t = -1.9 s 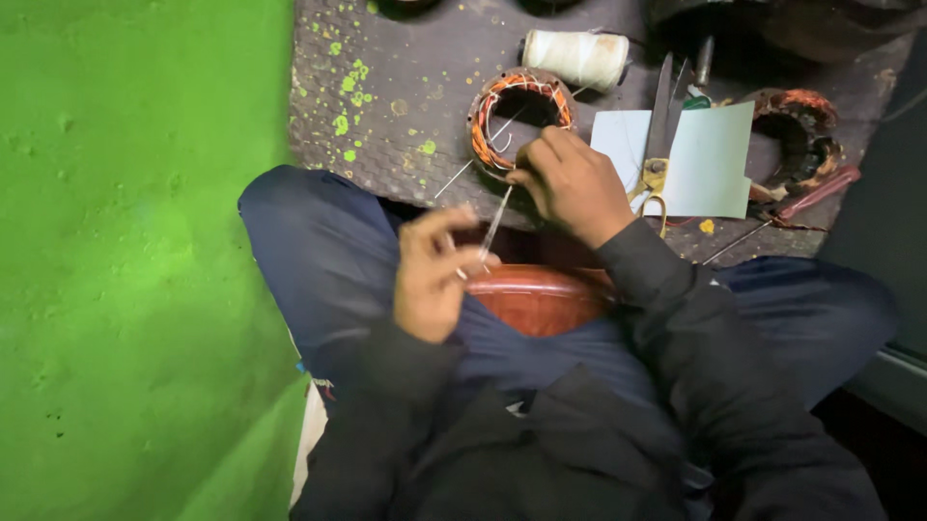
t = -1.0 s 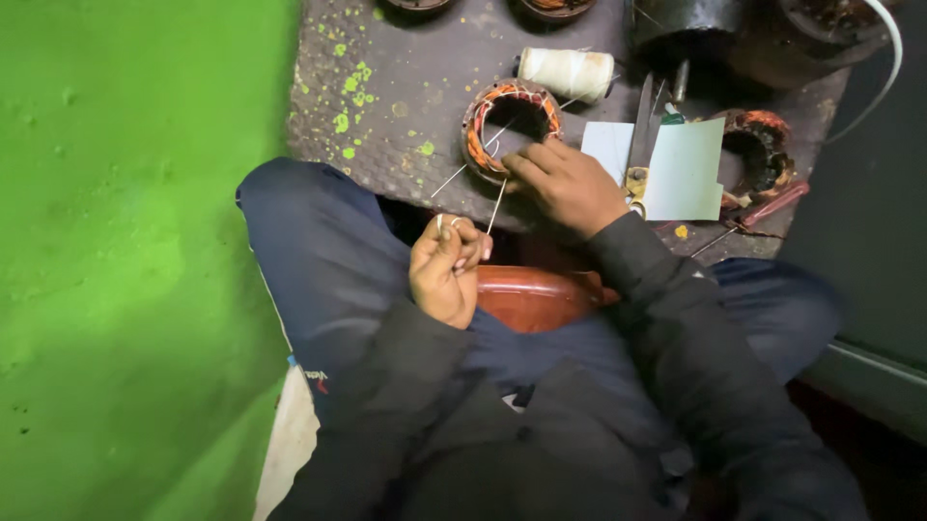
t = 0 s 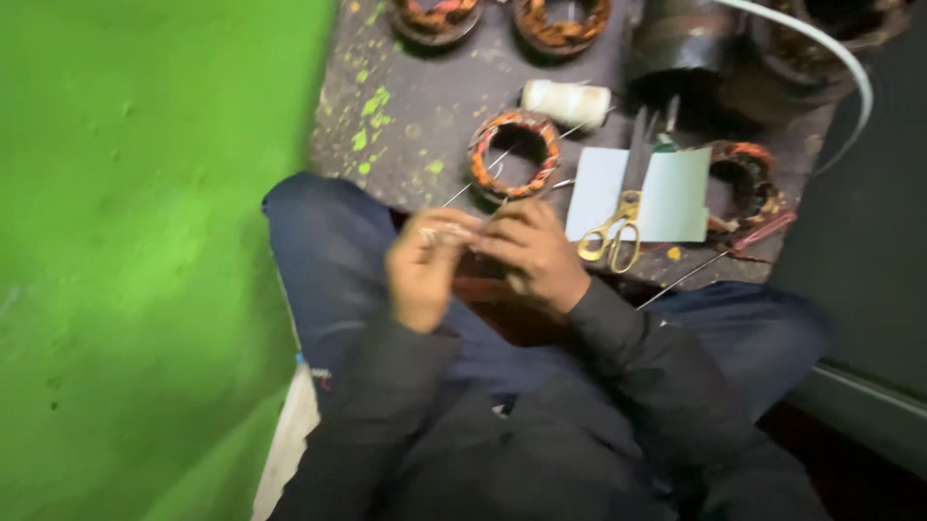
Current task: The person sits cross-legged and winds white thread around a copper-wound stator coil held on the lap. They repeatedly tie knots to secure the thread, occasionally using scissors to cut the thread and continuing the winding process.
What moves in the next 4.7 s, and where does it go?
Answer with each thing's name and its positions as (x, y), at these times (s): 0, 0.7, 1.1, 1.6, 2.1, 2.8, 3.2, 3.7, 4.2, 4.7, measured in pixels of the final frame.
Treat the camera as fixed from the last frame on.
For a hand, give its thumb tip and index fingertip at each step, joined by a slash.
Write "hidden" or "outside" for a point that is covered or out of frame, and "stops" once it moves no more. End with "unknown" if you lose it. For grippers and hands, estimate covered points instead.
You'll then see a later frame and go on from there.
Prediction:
length of white lacing thread: (466, 234) (626, 224) (546, 205) (521, 216) (523, 213) (516, 239) (510, 240) (509, 245) (506, 247) (519, 236)
left hand: (455, 238)/(464, 245) (499, 208)/(505, 204) (499, 212)/(502, 205) (519, 221)/(513, 212) (514, 222)/(514, 211) (485, 207)/(486, 198) (511, 215)/(507, 200) (509, 216)/(500, 187) (513, 218)/(503, 184) (499, 212)/(503, 194)
right hand: (503, 262)/(477, 238) (819, 243)/(785, 225) (642, 177)/(623, 174) (539, 201)/(531, 191) (536, 201)/(530, 186) (564, 192)/(546, 186) (534, 206)/(526, 193) (528, 219)/(519, 188) (532, 220)/(520, 208) (581, 184)/(571, 182)

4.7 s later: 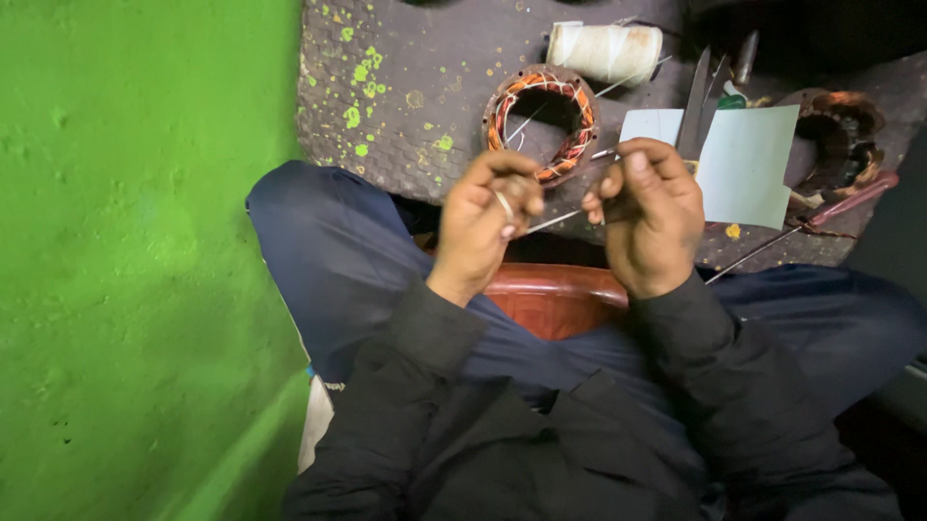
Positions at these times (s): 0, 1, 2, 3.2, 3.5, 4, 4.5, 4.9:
length of white lacing thread: (552, 221) (533, 223) (536, 228) (547, 228) (546, 218) (528, 233) (507, 301) (674, 323)
left hand: (527, 191)/(534, 167) (521, 183)/(522, 171) (534, 191)/(541, 175) (532, 193)/(535, 184) (533, 192)/(534, 183) (501, 190)/(504, 178) (458, 329)/(464, 324) (437, 293)/(446, 282)
right hand: (637, 159)/(623, 153) (579, 190)/(577, 163) (563, 196)/(568, 187) (580, 188)/(581, 166) (562, 213)/(567, 163) (576, 222)/(573, 200) (503, 286)/(496, 268) (698, 341)/(686, 309)

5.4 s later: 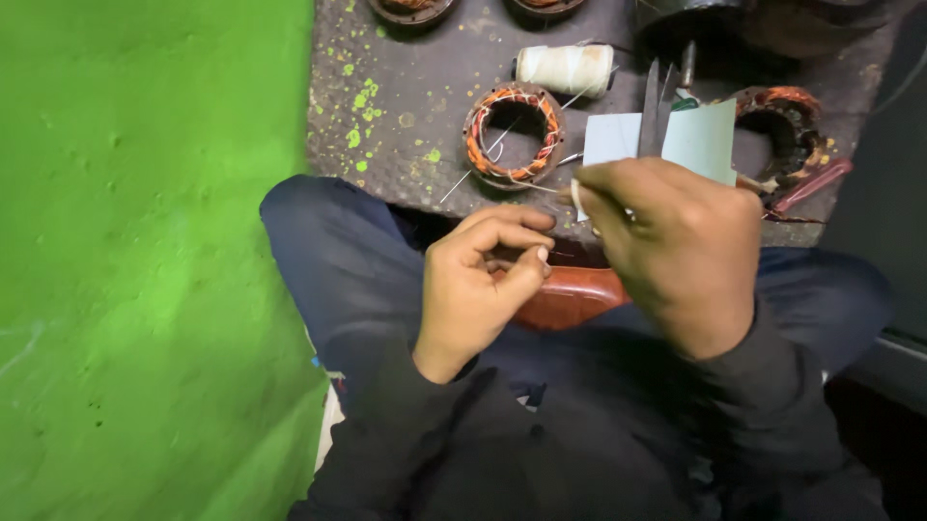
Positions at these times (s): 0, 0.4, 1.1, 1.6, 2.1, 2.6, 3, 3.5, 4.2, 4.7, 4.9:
length of white lacing thread: (571, 194) (605, 58) (561, 140) (544, 143) (551, 133) (558, 126) (551, 134) (557, 144) (570, 145) (563, 143) (550, 145)
left hand: (542, 250)/(545, 238) (557, 131)/(567, 112) (555, 155)/(553, 130) (548, 162)/(549, 147) (538, 142)/(537, 125) (537, 147)/(535, 131) (541, 143)/(537, 117) (539, 149)/(533, 134) (541, 135)/(544, 100) (537, 152)/(532, 134) (520, 138)/(513, 130)
right hand: (580, 183)/(589, 171) (611, 58)/outside (574, 147)/(573, 116) (575, 145)/(575, 126) (568, 156)/(572, 122) (579, 141)/(580, 116) (566, 150)/(565, 116) (576, 155)/(580, 139) (577, 158)/(581, 148) (562, 152)/(567, 122) (609, 127)/(607, 119)

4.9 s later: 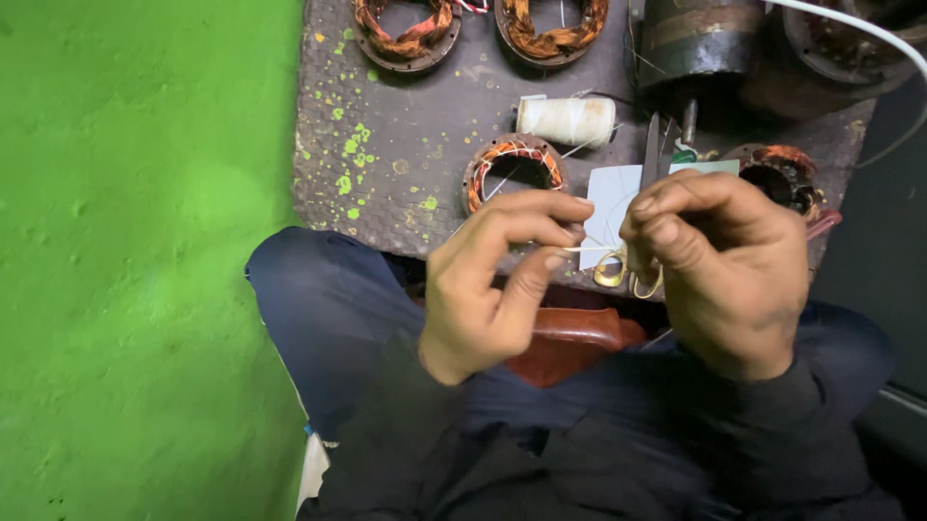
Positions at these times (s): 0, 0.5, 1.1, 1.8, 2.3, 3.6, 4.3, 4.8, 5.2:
copper-wound stator laced with white thread: (516, 181) (516, 181) (516, 181) (516, 181) (516, 181) (510, 188) (507, 197) (524, 184) (521, 175)
length of white lacing thread: (591, 249) (560, 243) (557, 262) (509, 337) (530, 343) (504, 247) (517, 255) (558, 324) (538, 264)
left hand: (564, 247)/(557, 240) (565, 236)/(567, 217) (533, 258)/(552, 202) (397, 444)/(407, 449) (299, 519)/(372, 501) (487, 250)/(509, 261) (566, 318)/(562, 316) (530, 264)/(555, 227) (512, 223)/(527, 208)
right hand: (649, 229)/(644, 218) (583, 241)/(587, 223) (574, 241)/(579, 236) (528, 324)/(522, 294) (491, 471)/(464, 446) (521, 228)/(523, 214) (527, 233)/(540, 219) (541, 267)/(536, 254) (551, 290)/(544, 273)

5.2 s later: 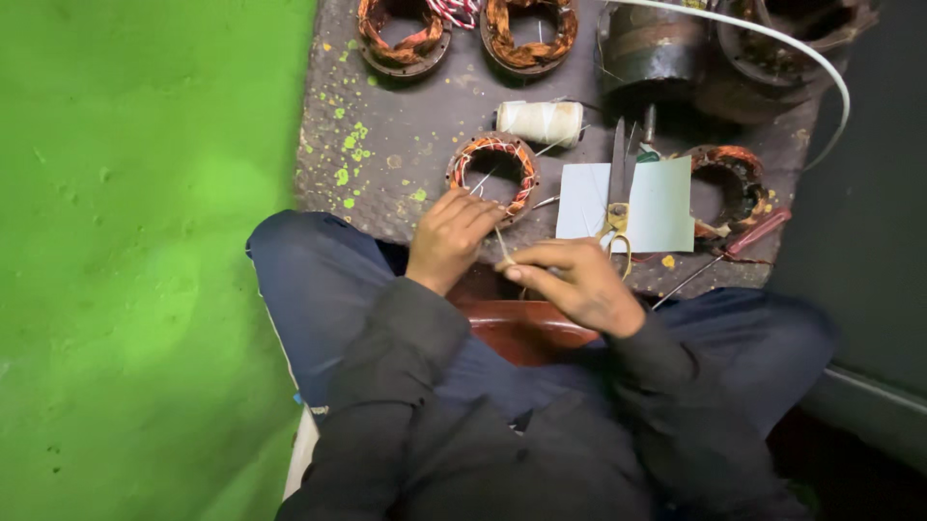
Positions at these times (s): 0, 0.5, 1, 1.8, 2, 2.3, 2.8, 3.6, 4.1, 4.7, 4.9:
length of white lacing thread: (504, 252) (641, 270) (619, 265) (499, 249) (499, 250) (515, 251) (509, 244) (510, 246) stops
left hand: (485, 221)/(498, 207) (497, 223)/(503, 220) (492, 230)/(497, 229) (490, 250)/(492, 240) (490, 249)/(492, 245) (489, 252)/(488, 248) (497, 260)/(492, 253) stops
right hand: (516, 274)/(510, 260) (759, 323)/(766, 306) (731, 263)/(730, 252) (510, 251)/(501, 233) (515, 247)/(509, 232) (556, 190)/(557, 185) (524, 199)/(525, 192) (523, 203)/(525, 198) (510, 219)/(510, 212) (515, 213)/(509, 206) (516, 215)/(507, 205)

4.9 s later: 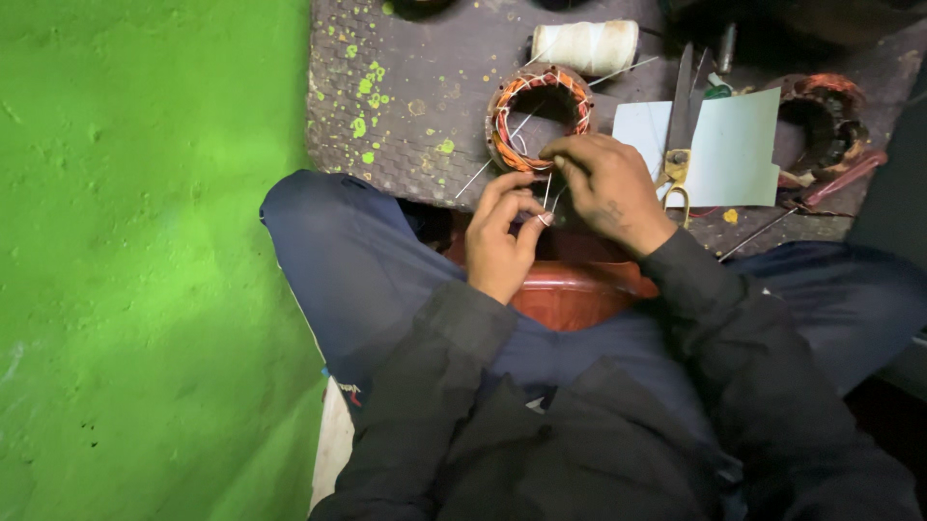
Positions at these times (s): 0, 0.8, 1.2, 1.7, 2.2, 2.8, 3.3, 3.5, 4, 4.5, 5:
copper-wound stator laced with white thread: (539, 119) (539, 119) (539, 119) (530, 117) (539, 116) (549, 109) (543, 118) (546, 106) (551, 111) stops
length of white lacing thread: (552, 205) (553, 216) (528, 203) (528, 181) (510, 178) (528, 170) (513, 183) (520, 177) (487, 205) (619, 202) (702, 190)
left hand: (543, 216)/(538, 212) (540, 217)/(540, 211) (546, 224)/(538, 208) (534, 196)/(521, 192) (523, 195)/(531, 189) (524, 187)/(546, 209) (491, 181)/(513, 198) (509, 188)/(528, 201) (487, 210)/(486, 210) (527, 171)/(517, 125) (571, 165)/(570, 142)
right hand: (562, 162)/(552, 149) (558, 178)/(554, 184) (512, 315)/(481, 300) (552, 182)/(537, 165) (547, 168)/(551, 146) (556, 150)/(566, 141) (538, 169)/(552, 156) (540, 158)/(563, 152) (509, 228)/(511, 207) (677, 189)/(664, 187) (785, 203)/(764, 206)

